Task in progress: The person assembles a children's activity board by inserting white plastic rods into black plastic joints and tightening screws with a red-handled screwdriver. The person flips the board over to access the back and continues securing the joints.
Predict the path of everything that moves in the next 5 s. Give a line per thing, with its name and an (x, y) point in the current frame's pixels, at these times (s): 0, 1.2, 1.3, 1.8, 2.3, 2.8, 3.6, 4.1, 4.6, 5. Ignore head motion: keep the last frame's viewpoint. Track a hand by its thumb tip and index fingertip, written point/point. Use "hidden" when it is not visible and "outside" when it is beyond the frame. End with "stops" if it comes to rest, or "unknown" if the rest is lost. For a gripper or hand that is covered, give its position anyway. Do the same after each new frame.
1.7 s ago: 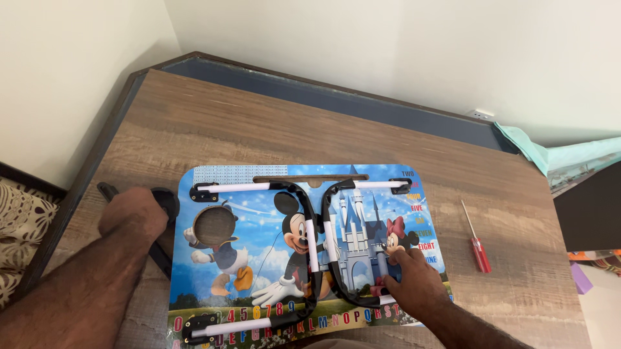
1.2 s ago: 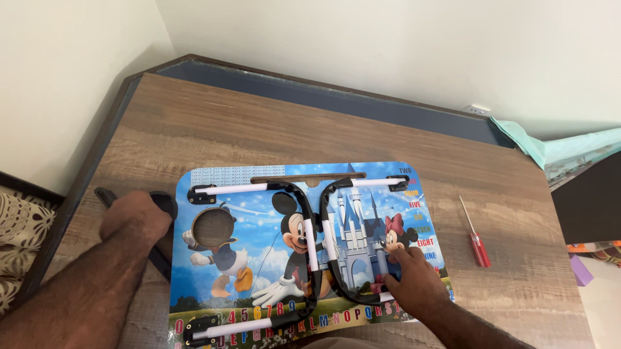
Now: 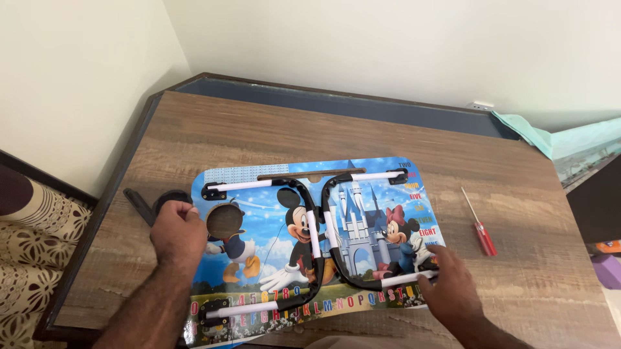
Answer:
Mickey Mouse activity board with folding legs: (316, 239) (318, 242) (318, 242) (317, 240) (317, 239) (317, 238) (323, 232) (330, 227) (340, 214) (347, 206)
left hand: (196, 210)/(191, 212) (196, 294)/(188, 295) (190, 302)/(181, 303) (184, 308)/(180, 309) (182, 302)/(183, 301) (181, 303)/(180, 303) (163, 265)/(162, 264) (130, 220)/(127, 218) (115, 121)/(114, 117) (140, 71)/(135, 64)
right hand: (421, 276)/(431, 249) (445, 282)/(443, 260) (448, 279)/(448, 258) (445, 278)/(446, 265) (442, 273)/(443, 266) (444, 270)/(443, 273) (468, 276)/(474, 261) (505, 268)/(487, 259) (542, 252)/(511, 275) (556, 269)/(525, 301)

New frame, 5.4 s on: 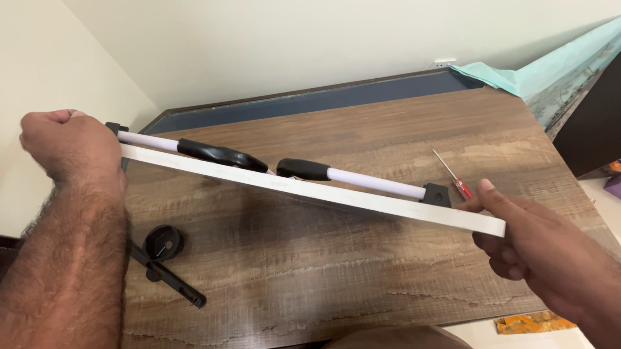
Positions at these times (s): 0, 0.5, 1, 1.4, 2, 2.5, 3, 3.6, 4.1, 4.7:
Mickey Mouse activity board with folding legs: (289, 189) (282, 187) (280, 179) (270, 177) (273, 174) (261, 174) (249, 176) stops
small silver screw: hidden hidden hidden hidden (311, 99) (312, 123) (314, 134) (315, 149) (333, 156) (365, 188)
left hand: (70, 121)/(66, 117) (71, 103)/(70, 106) (102, 77)/(95, 72) (285, 90)/(285, 95) (307, 103)/(311, 107) (312, 130)/(310, 134) (315, 139)/(316, 138) (314, 152)/(306, 123) (306, 157)/(303, 131) (314, 142)/(304, 124)
right hand: (491, 189)/(470, 225) (452, 249)/(460, 241) (441, 249)/(463, 258) (435, 244)/(452, 246) (403, 261)/(414, 257) (373, 280)/(387, 266) (384, 243)/(382, 238) (323, 155)/(313, 147) (341, 164)/(328, 152) (371, 191)/(357, 181)

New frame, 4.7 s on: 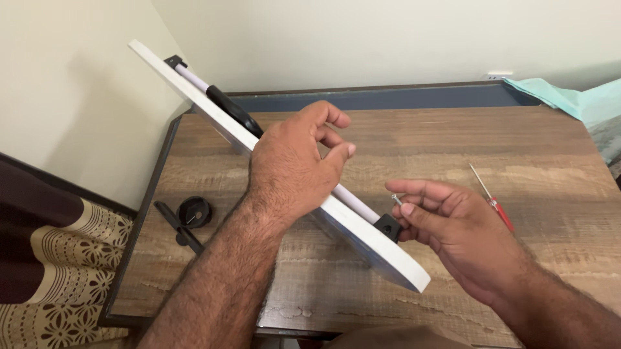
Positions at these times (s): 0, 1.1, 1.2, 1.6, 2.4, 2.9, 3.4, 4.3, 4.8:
small silver screw: (398, 201) (399, 215) (398, 216) (396, 216) (397, 217) (392, 219) (395, 216) (390, 221) (391, 220)
left hand: (348, 148)/(341, 129) (356, 130)/(349, 133) stops
right hand: (403, 205)/(390, 192) (408, 220)/(398, 217) (406, 220)/(396, 218) (403, 219)/(394, 218) (404, 220)/(394, 221) (403, 225)/(393, 220) (402, 220)/(394, 219) (397, 228)/(393, 220) (398, 227)/(389, 219)

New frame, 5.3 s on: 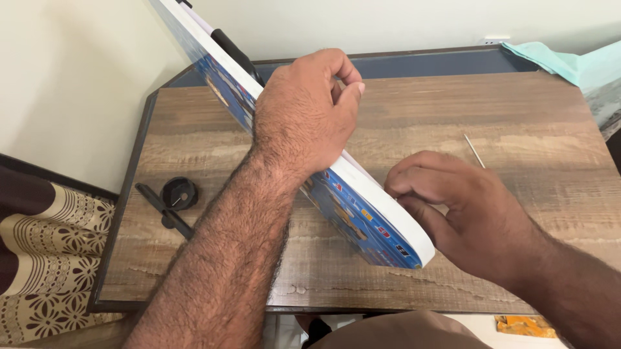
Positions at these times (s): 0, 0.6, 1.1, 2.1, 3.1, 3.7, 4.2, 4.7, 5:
red-handled screwdriver: (483, 167) (483, 167) (483, 167) (489, 185) (487, 121) (484, 127) (472, 135) stops
left hand: (357, 90)/(351, 97) (358, 90)/(351, 96) (358, 95)/(350, 103) (318, 128)/(325, 62) (324, 117)/(333, 133) (329, 108)/(330, 134) (331, 109)/(332, 131) stops
right hand: (402, 207)/(393, 193) (409, 215)/(393, 189) (441, 201)/(435, 182) (473, 216)/(477, 197) (510, 113)/(507, 95) (565, 95)/(540, 58) (530, 103)/(524, 49) (538, 99)/(531, 43) (535, 100)/(526, 40)

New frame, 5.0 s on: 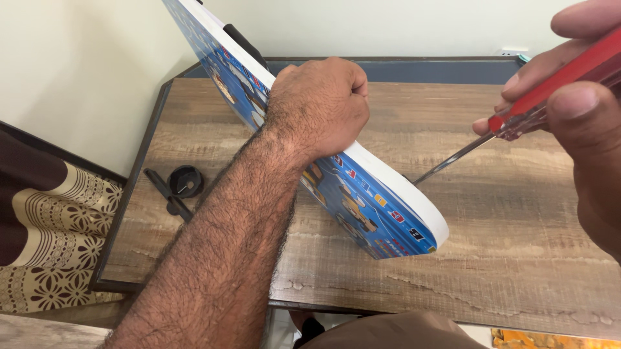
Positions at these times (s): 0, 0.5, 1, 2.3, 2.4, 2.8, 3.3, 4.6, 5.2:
red-handled screwdriver: (509, 124) (495, 121) (479, 104) (415, 174) (403, 180) (382, 188) (381, 212) (402, 188) (408, 178)
left hand: (349, 103)/(349, 123) (350, 104)/(351, 122) (348, 104)/(350, 124) (329, 116)/(327, 135) (326, 122)/(325, 137) (325, 124)/(324, 137) (328, 122)/(328, 135) stops
right hand: (567, 98)/(558, 40) (495, 120)/(519, 35) (468, 126)/(517, 1) (430, 198)/(459, 88) (423, 203)/(435, 97) (389, 225)/(386, 124) (373, 223)/(365, 157) (390, 217)/(404, 124) (408, 208)/(433, 100)

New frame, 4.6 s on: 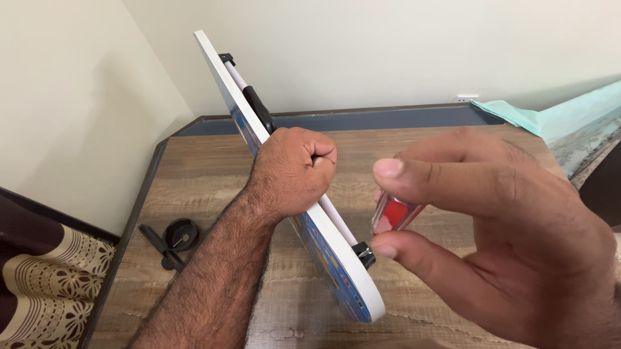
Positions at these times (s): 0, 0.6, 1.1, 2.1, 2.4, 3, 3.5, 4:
red-handled screwdriver: (388, 220) (392, 211) (402, 208) (436, 214) (423, 218) (409, 223) (407, 221) (402, 224)
right hand: (380, 245)/(384, 173) (394, 236)/(403, 155) (412, 231)/(430, 156) (443, 233)/(486, 139) (422, 242)/(467, 150) (412, 244)/(442, 159) (412, 245)/(432, 164) (405, 248)/(429, 167)

